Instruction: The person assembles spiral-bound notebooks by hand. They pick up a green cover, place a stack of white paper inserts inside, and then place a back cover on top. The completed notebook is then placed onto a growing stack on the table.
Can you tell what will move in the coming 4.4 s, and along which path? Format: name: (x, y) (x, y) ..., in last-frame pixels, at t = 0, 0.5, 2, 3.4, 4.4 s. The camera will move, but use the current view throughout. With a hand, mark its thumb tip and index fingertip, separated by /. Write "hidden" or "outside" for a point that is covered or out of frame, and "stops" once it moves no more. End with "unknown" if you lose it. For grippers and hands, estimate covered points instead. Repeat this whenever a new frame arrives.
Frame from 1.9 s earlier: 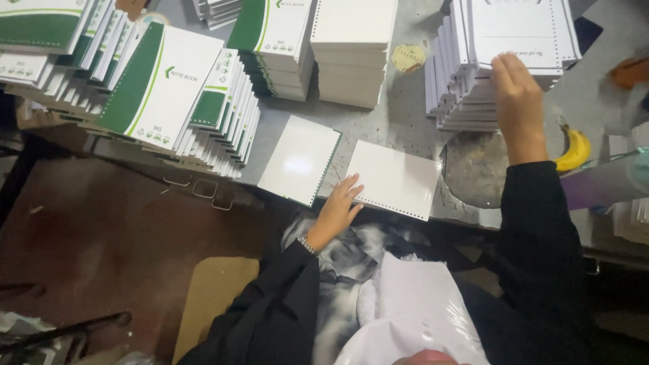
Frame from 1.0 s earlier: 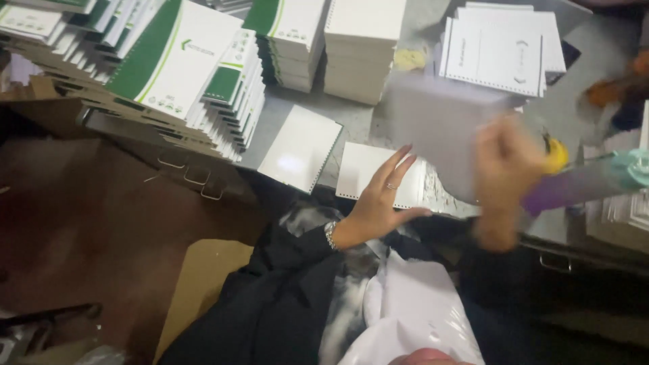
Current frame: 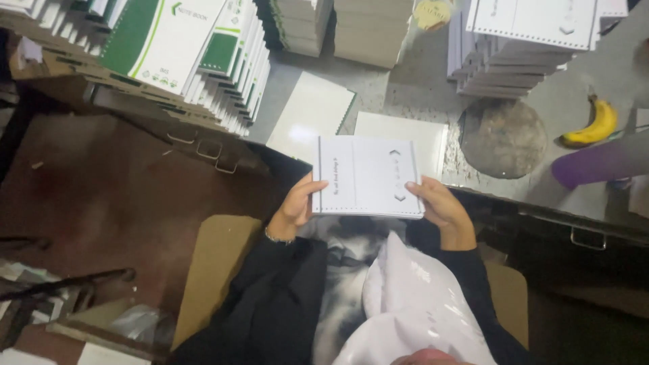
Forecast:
white printed paper insert stack: (367, 177) (407, 144) (416, 151) (416, 135) (407, 147)
left hand: (332, 180)/(335, 161) (359, 151)/(350, 138) (369, 141)/(375, 132) (367, 139)/(362, 129) (365, 148)/(359, 139)
right hand: (406, 181)/(398, 180) (439, 162)/(442, 159) (449, 156)/(449, 146) (451, 161)/(456, 151) (444, 169)/(453, 159)

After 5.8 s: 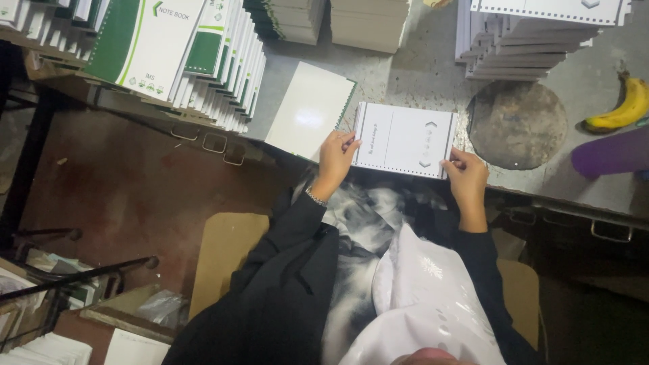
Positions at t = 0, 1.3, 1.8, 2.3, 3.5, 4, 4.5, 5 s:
green and white notebook cover: (310, 109) (310, 109) (310, 109) (310, 109) (303, 95) (368, 127) (401, 127) (403, 133)
left hand: (360, 141)/(353, 132) (355, 141)/(353, 134) (355, 140)/(353, 134) (354, 139)/(353, 134) (290, 145)/(287, 134) (342, 178)/(338, 160) (343, 133)/(338, 124) (353, 139)/(348, 131)
right hand: (445, 161)/(453, 149) (444, 160)/(452, 149) (444, 159)/(453, 148) (443, 160)/(453, 148) (385, 177)/(377, 164) (414, 166)/(416, 159) (450, 141)/(463, 127) (439, 153)/(456, 133)

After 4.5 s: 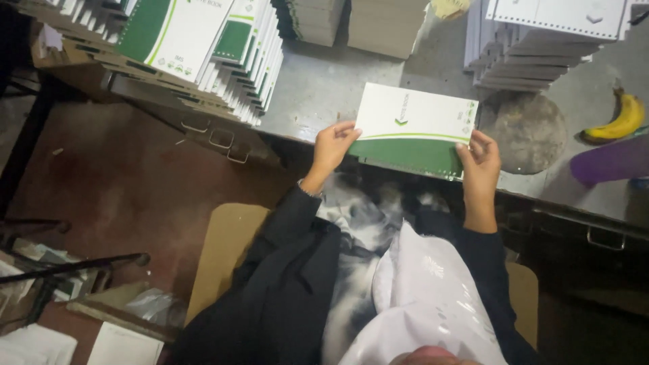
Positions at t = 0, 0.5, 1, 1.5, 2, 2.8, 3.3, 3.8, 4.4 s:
white printed paper insert stack: hidden hidden hidden hidden hidden hidden (420, 127) (412, 100) hidden
green and white notebook cover: (414, 131) (415, 137) (415, 141) (412, 143) (412, 140) (392, 173) (415, 148) (406, 131) outside
left hand: (358, 133)/(353, 125) (367, 140)/(362, 132) (369, 145)/(364, 137) (369, 146)/(364, 138) (359, 155)/(359, 166) (352, 188)/(347, 178) (359, 148)/(358, 136) (354, 132)/(350, 119) (150, 74)/(83, 46)
right hand: (460, 145)/(473, 133) (447, 159)/(464, 140) (446, 161)/(466, 142) (444, 163)/(463, 146) (475, 174)/(474, 172) (428, 190)/(437, 181) (451, 164)/(459, 152) (442, 161)/(453, 149) (306, 36)/(322, 42)

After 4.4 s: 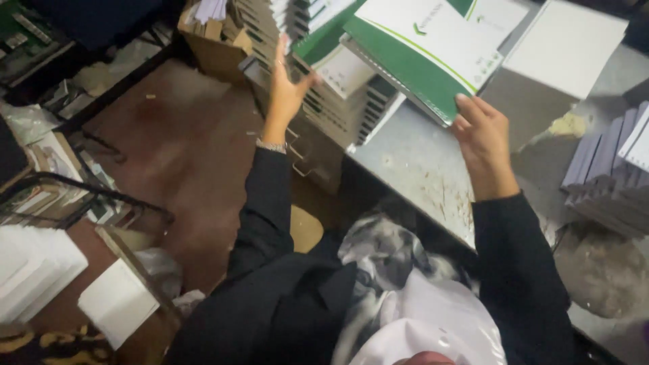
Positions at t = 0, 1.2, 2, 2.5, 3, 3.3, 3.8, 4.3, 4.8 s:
green and white notebook cover: (426, 46) (371, 28) stops
glossy white punched cover: (566, 48) (566, 48) (566, 48) (512, 99) (434, 176) (422, 166) (415, 152) (431, 144) (431, 144)
glossy white punched cover: hidden hidden hidden (566, 38) (566, 38) (584, 50) (564, 175) (493, 223) (497, 226)
left hand: (319, 72)/(282, 32) (332, 88)/(287, 39) (303, 69)/(281, 38) (357, 137)/(358, 117) (405, 161)/(397, 158) (393, 173)/(385, 167) (392, 175)/(383, 164) (436, 211)/(445, 194) (454, 223)/(469, 214)
right hand: (458, 96)/(470, 105) (403, 60)/(412, 67) (482, 56)/(475, 34) (551, 85)/(540, 96) (525, 86)/(546, 55) (557, 83)/(557, 80) (617, 216)/(596, 217) (544, 253)/(533, 249) outside

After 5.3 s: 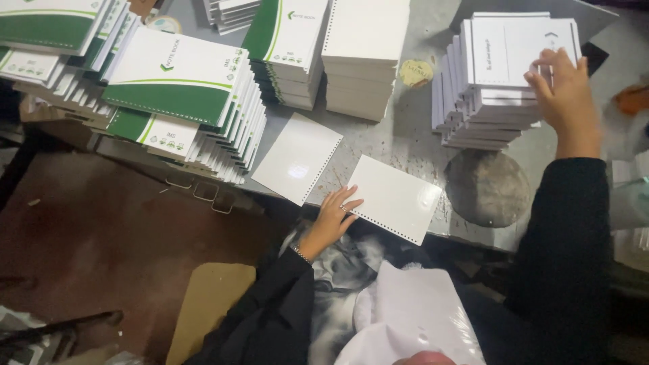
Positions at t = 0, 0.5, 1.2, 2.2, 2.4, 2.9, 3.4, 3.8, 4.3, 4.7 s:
white printed paper insert stack: (522, 51) (529, 50) (572, 18) (335, 224) (342, 219) (378, 211) (390, 197) stops
left hand: (356, 214)/(363, 200) (356, 214)/(363, 201) (356, 219)/(359, 204) (303, 240)/(302, 215) (300, 241)/(301, 214) (332, 223)/(333, 203) (350, 197)/(346, 176) (350, 194)/(353, 178) (342, 194)/(348, 184) (343, 195)/(348, 185)
right hand: (533, 71)/(536, 63) (509, 91)/(517, 61) (590, 24)/(584, 37) (343, 272)/(340, 248) (386, 239)/(395, 218) (412, 235)/(415, 227) (427, 214)/(428, 205) stops

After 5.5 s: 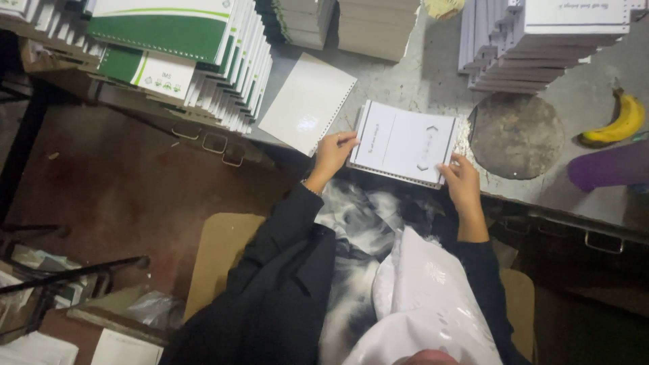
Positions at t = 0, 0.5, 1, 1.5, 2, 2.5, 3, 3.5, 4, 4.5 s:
left hand: (358, 139)/(356, 133) (358, 138)/(355, 134) (358, 141)/(354, 137) (359, 145)/(353, 140) (359, 172)/(350, 146) stops
right hand: (439, 163)/(449, 152) (444, 160)/(449, 158) (452, 158)/(447, 166) (451, 162)/(444, 172) (432, 191)/(448, 166) (433, 188)/(446, 168) stops

